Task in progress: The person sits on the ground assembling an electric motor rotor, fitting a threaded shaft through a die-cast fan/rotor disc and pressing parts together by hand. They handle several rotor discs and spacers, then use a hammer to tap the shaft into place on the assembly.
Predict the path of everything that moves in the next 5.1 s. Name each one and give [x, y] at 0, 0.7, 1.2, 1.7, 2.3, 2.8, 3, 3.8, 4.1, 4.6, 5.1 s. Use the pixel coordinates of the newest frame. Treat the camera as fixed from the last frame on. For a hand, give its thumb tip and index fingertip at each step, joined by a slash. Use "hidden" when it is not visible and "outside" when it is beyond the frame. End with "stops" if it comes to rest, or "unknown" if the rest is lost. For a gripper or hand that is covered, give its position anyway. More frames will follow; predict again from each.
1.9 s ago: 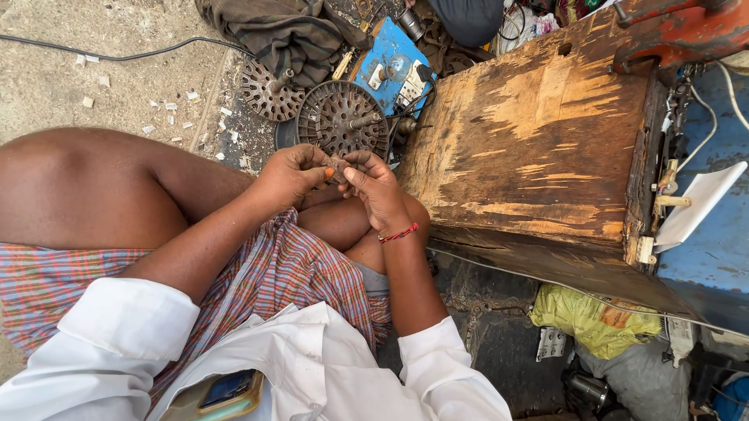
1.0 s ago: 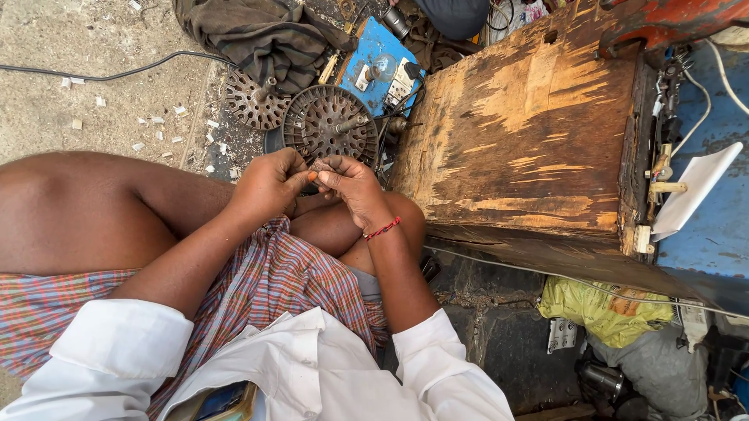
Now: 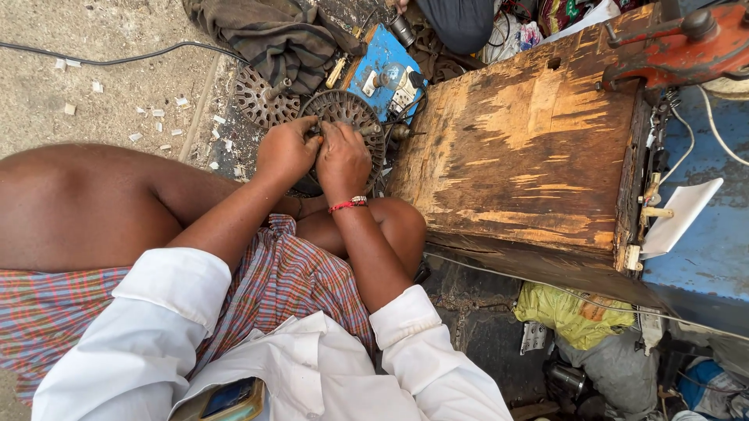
small brown piece of sandpaper: [318, 127] hidden hidden hidden hidden hidden hidden hidden [340, 168] [338, 171] [333, 164]
left hand: [318, 139]/[313, 119] [314, 142]/[312, 121] [313, 139]/[311, 119] [311, 141]/[306, 119] [305, 144]/[297, 114] [304, 134]/[296, 112] [308, 140]/[302, 114] [336, 139]/[343, 121] [333, 141]/[344, 122] [330, 138]/[343, 121] [329, 136]/[341, 121]
right hand: [328, 135]/[324, 123] [328, 130]/[322, 115] [324, 128]/[319, 111] [323, 139]/[316, 124] [344, 127]/[354, 112] [357, 132]/[356, 115] [360, 132]/[356, 117] [348, 169]/[345, 161] [352, 168]/[341, 166] stops

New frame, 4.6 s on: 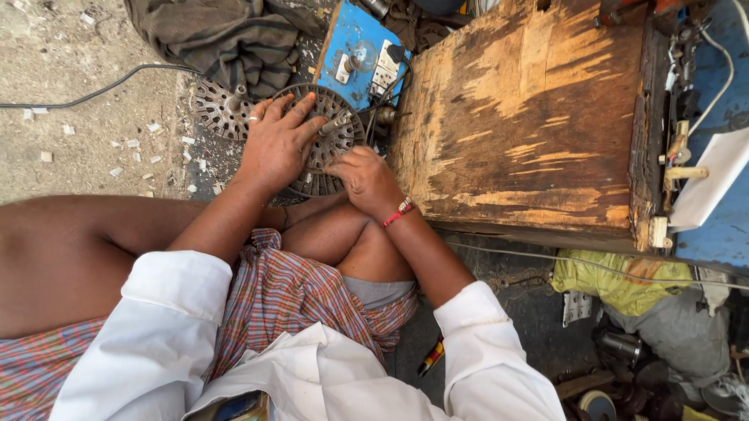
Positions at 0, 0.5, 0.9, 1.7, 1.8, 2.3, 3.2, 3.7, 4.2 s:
small brown piece of sandpaper: [326, 171] [319, 165] hidden hidden hidden hidden hidden hidden [305, 159]
left hand: [313, 137]/[322, 118] [311, 136]/[321, 118] [310, 136]/[320, 117] [308, 136]/[319, 116] [308, 135]/[318, 115] [307, 135]/[318, 117] [306, 134]/[310, 106] [304, 132]/[308, 99] [282, 151]/[292, 106]
right hand: [334, 165]/[326, 167] [337, 166]/[326, 167] [337, 161]/[323, 162] [333, 162]/[323, 163] [333, 162]/[324, 164] [335, 161]/[324, 163] [331, 161]/[321, 164] [331, 158]/[319, 160] [319, 157]/[308, 160]

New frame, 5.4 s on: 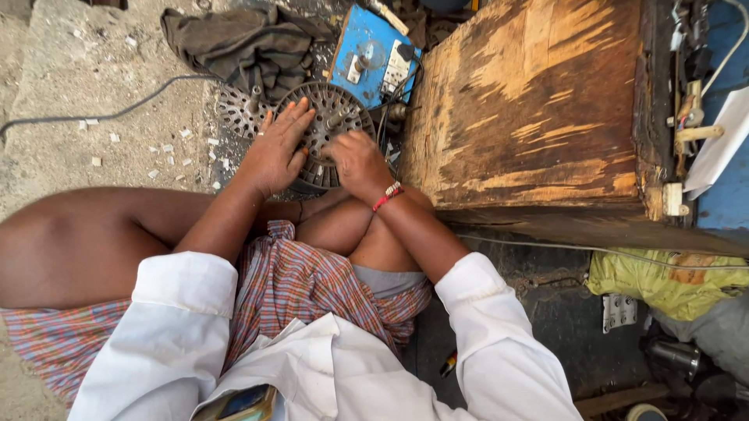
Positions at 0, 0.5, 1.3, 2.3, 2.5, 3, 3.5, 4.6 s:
small brown piece of sandpaper: hidden [339, 141] [311, 140] [314, 145] hidden hidden hidden hidden
left hand: [301, 153]/[310, 110] [297, 147]/[286, 107] [315, 155]/[301, 120] stops
right hand: [338, 151]/[327, 153] [352, 146]/[342, 140] [321, 143]/[310, 135] stops

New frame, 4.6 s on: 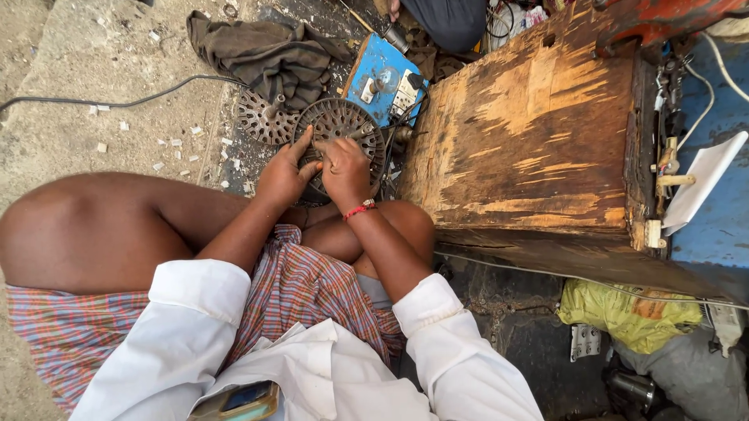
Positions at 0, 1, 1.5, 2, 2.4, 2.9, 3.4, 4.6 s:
small brown piece of sandpaper: hidden hidden hidden hidden [381, 139] [414, 152] [427, 169] [318, 178]
left hand: [321, 167]/[310, 125] [319, 165]/[310, 125] [320, 164]/[311, 125] [317, 166]/[309, 127] [310, 171]/[298, 130] [268, 211]/[255, 178] [269, 206]/[253, 182] [319, 187]/[314, 182]
right hand: [328, 155]/[318, 149] [325, 148]/[314, 137] [325, 139]/[314, 127] [322, 135]/[315, 124] [384, 146]/[385, 137] [418, 161]/[424, 151] [430, 174]/[432, 166] [329, 176]/[322, 169]

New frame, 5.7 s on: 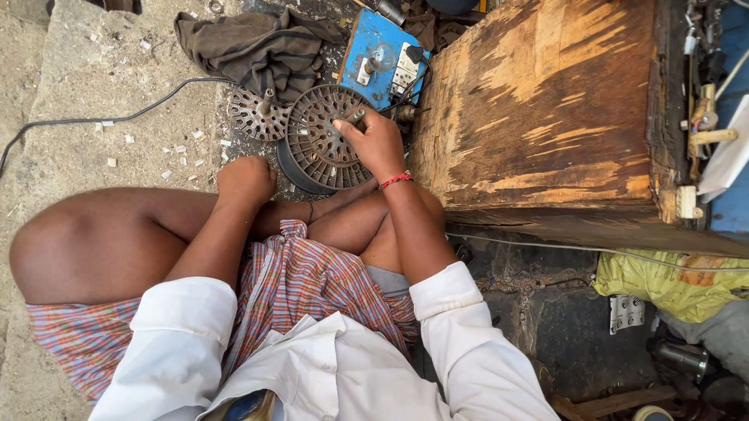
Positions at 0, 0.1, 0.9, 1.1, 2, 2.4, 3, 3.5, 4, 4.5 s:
slotted metal motor core with shaft: [337, 130] [338, 130] [345, 134] [341, 151] [357, 121] [342, 128] [341, 132] [335, 133] [343, 129] [349, 129]
left hand: [275, 170]/[262, 172] [275, 173]/[263, 174] [316, 139]/[315, 122] [327, 145]/[331, 129] [340, 100]/[338, 120] [328, 117]/[312, 135] [326, 117]/[304, 112] [293, 135]/[273, 114] [326, 141]/[311, 131] [333, 145]/[321, 136]
right hand: [336, 123]/[346, 120] [336, 123]/[344, 122] [385, 115]/[367, 118] [375, 119]/[350, 121] [385, 114]/[378, 114] [361, 122]/[367, 117] [362, 119]/[364, 117] [351, 137]/[362, 111] [369, 132]/[378, 124] [381, 129]/[388, 123]

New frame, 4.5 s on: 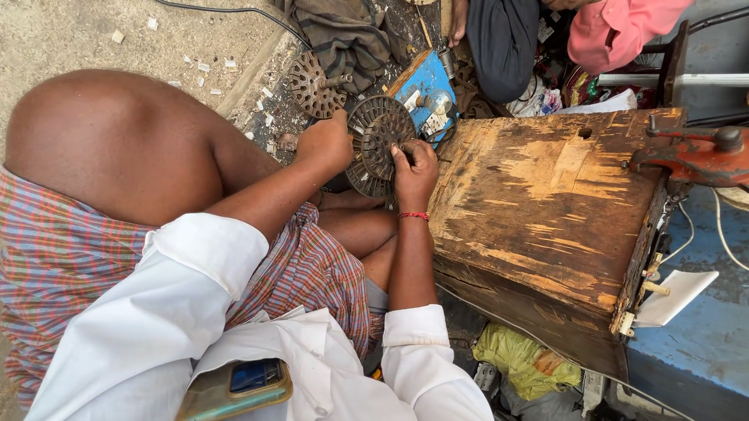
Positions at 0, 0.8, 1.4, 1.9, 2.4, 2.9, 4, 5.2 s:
slotted metal motor core with shaft: [383, 139] [377, 143] [363, 136] [355, 128] [350, 124] [349, 122] [357, 128] [365, 135]
left hand: [345, 140]/[337, 126] [341, 135]/[331, 114] [335, 160]/[346, 119] [324, 151]/[336, 110] [321, 146]/[334, 106] [316, 145]/[330, 105] [329, 151]/[341, 106] [299, 137]/[291, 106]
right hand: [394, 150]/[401, 148] [412, 154]/[420, 142] [366, 163]/[387, 131] [369, 146]/[383, 113] [367, 135]/[374, 108] [338, 148]/[368, 121] [454, 117]/[420, 129] [445, 154]/[428, 151]

